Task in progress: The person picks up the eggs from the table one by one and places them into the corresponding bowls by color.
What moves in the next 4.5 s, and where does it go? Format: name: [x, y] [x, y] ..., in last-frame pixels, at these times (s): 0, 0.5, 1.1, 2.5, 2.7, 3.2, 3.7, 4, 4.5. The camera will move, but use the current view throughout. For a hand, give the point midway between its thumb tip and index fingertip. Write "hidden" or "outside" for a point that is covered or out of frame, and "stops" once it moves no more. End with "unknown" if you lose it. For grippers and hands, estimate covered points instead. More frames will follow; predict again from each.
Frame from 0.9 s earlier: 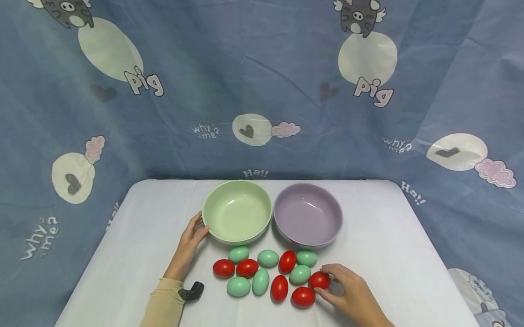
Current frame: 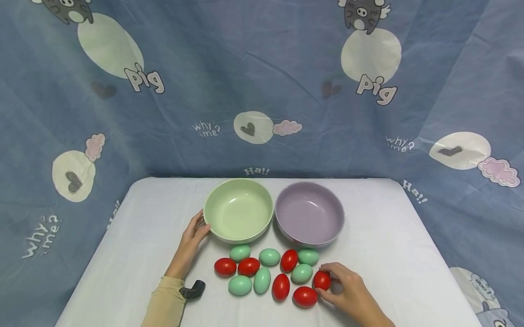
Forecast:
red egg: [323, 281] [323, 280] [317, 270] [282, 239] [279, 235] [269, 226] [255, 217] [248, 214] [238, 207]
right hand: [309, 280] [310, 278] [305, 270] [271, 239] [268, 235] [258, 226] [245, 217] [238, 214] [228, 208]

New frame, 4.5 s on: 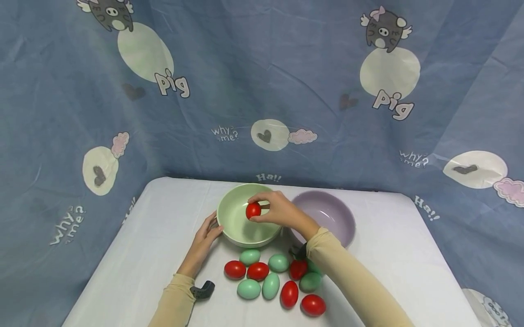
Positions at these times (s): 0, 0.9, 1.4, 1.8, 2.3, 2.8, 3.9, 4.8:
red egg: [253, 211] [242, 208] [239, 208] [234, 209] [231, 212] [232, 212] [246, 212] [246, 212]
right hand: [242, 211] [232, 208] [229, 208] [225, 210] [224, 216] [224, 218] [230, 213] [245, 216]

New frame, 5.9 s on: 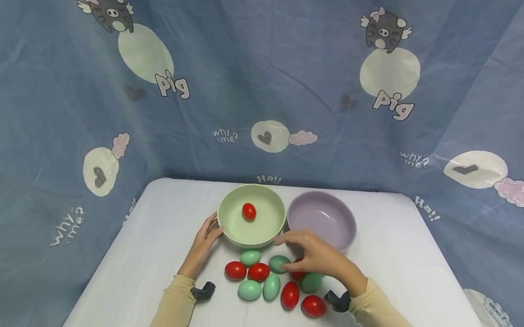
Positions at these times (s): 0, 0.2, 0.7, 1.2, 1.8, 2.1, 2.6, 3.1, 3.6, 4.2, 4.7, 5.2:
red egg: [314, 306] [314, 306] [314, 306] [314, 306] [316, 309] [317, 309] [315, 303] [313, 290] [308, 272] [300, 251] [293, 233] [281, 222]
right hand: [269, 257] [275, 265] [294, 291] [299, 308] [301, 309] [300, 308] [300, 303] [299, 288] [296, 271] [287, 250] [280, 234] [270, 222]

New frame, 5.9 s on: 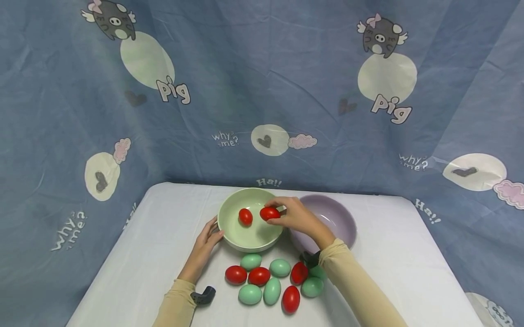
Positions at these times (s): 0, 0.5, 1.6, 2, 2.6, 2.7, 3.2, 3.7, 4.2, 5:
red egg: [270, 213] [266, 210] [258, 209] [257, 211] [256, 212] [257, 212] [256, 212] [257, 215] [253, 216] [253, 216]
right hand: [259, 214] [254, 209] [247, 209] [246, 210] [247, 212] [247, 213] [246, 212] [246, 210] [248, 212] [259, 238]

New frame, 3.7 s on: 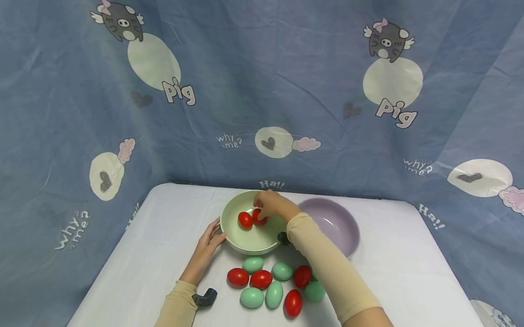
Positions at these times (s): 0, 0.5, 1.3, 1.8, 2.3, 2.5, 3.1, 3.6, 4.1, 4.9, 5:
red egg: [293, 303] [293, 303] [293, 303] [293, 303] [293, 303] [293, 303] [290, 306] [290, 308] [292, 307] [294, 287] [294, 283]
right hand: [249, 212] [251, 214] [262, 240] [269, 260] [277, 285] [278, 294] [278, 310] [276, 313] [279, 311] [282, 289] [281, 284]

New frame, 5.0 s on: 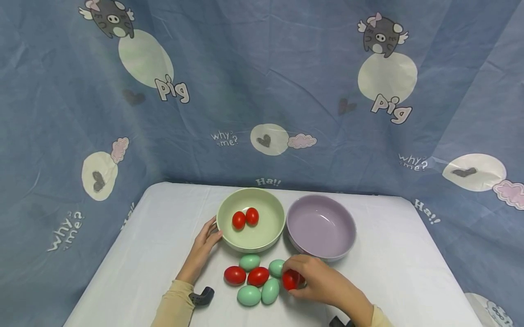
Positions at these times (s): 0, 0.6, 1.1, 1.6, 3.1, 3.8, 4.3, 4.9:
red egg: [291, 280] [288, 253] [284, 240] [278, 228] [267, 212] [263, 211] stops
right hand: [278, 282] [276, 256] [272, 241] [266, 230] [255, 214] stops

